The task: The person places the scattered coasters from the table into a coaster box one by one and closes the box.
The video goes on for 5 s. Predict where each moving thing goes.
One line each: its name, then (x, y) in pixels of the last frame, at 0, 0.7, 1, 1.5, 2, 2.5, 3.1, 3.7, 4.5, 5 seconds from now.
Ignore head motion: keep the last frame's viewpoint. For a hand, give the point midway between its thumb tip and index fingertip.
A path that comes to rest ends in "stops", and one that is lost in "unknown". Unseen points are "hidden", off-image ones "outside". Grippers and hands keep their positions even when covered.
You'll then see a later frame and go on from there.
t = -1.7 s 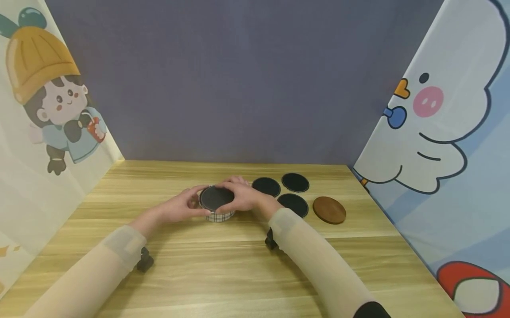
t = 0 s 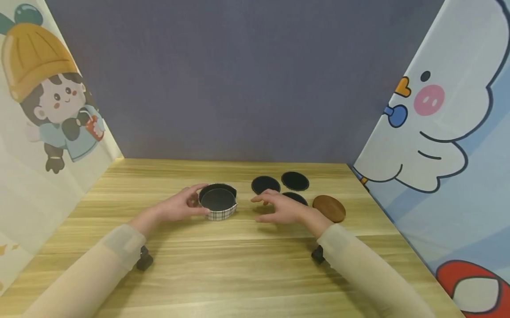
black round coaster: (296, 199) (292, 204) (292, 204) (288, 208) (278, 217) (271, 222) (268, 223) stops
right hand: (256, 211) (293, 204) (294, 205) (289, 211) (280, 219) (273, 225) (272, 225) (267, 226) stops

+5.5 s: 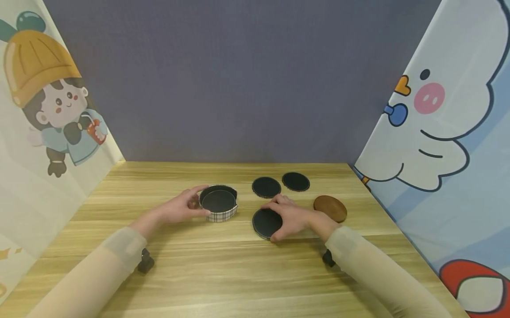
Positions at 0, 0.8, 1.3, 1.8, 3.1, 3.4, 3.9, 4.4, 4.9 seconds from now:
black round coaster: (268, 223) (262, 213) (256, 203) (247, 196) (218, 197) stops
right hand: (267, 224) (263, 213) (256, 203) (247, 196) (219, 196) (217, 197) (216, 197) (216, 197) (230, 194)

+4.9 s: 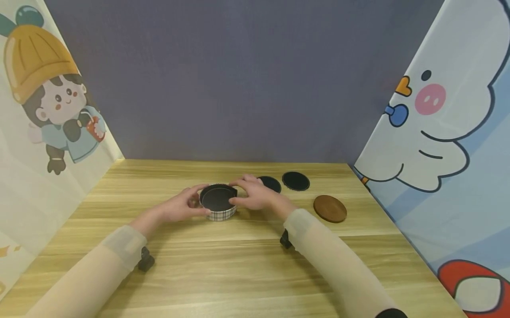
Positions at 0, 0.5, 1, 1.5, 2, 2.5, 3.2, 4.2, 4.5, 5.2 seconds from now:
black round coaster: (270, 185) (270, 185) (270, 185) (270, 185) (267, 186) (267, 186) (268, 195) (271, 218) (271, 224) (271, 224)
right hand: (230, 193) (255, 197) (274, 196) (277, 192) (267, 189) (265, 191) (266, 201) (267, 228) (266, 233) (274, 224)

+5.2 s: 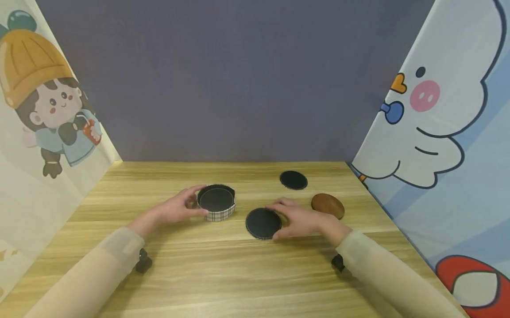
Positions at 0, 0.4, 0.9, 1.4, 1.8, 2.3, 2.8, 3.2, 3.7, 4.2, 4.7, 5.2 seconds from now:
black round coaster: (263, 223) (263, 223) (262, 223) (261, 223) (261, 223) (262, 219) (261, 208) (256, 202) (245, 197) (232, 196) (222, 195) (215, 196)
right hand: (271, 224) (271, 221) (263, 224) (262, 225) (262, 226) (264, 219) (262, 208) (256, 201) (245, 197) (232, 196) (223, 195) (218, 195)

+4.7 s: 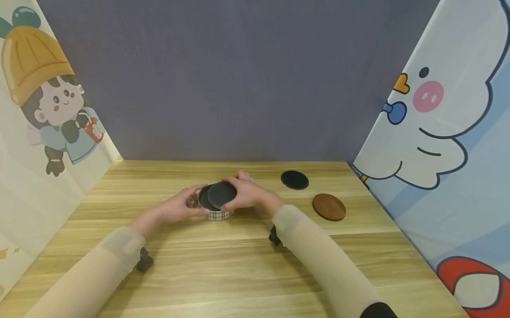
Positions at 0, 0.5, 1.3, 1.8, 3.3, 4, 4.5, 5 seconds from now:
right hand: (223, 194) (218, 195) (217, 196) (220, 195) (285, 197) (307, 187) (303, 182) (298, 185)

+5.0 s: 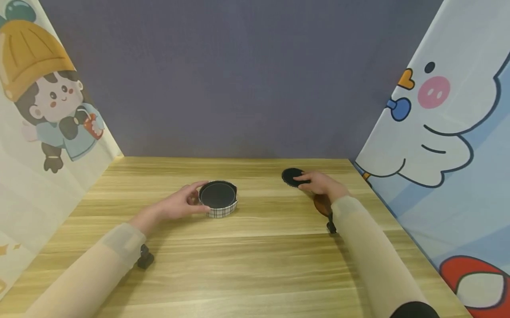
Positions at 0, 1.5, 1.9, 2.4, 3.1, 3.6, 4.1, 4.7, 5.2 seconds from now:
black round coaster: (295, 178) (276, 204) (273, 210) (271, 211) (271, 211) (270, 211) (270, 211) (270, 211) (265, 206)
right hand: (299, 183) (284, 214) (279, 220) (277, 222) (280, 212) (271, 212) (269, 212) (269, 211) (265, 207)

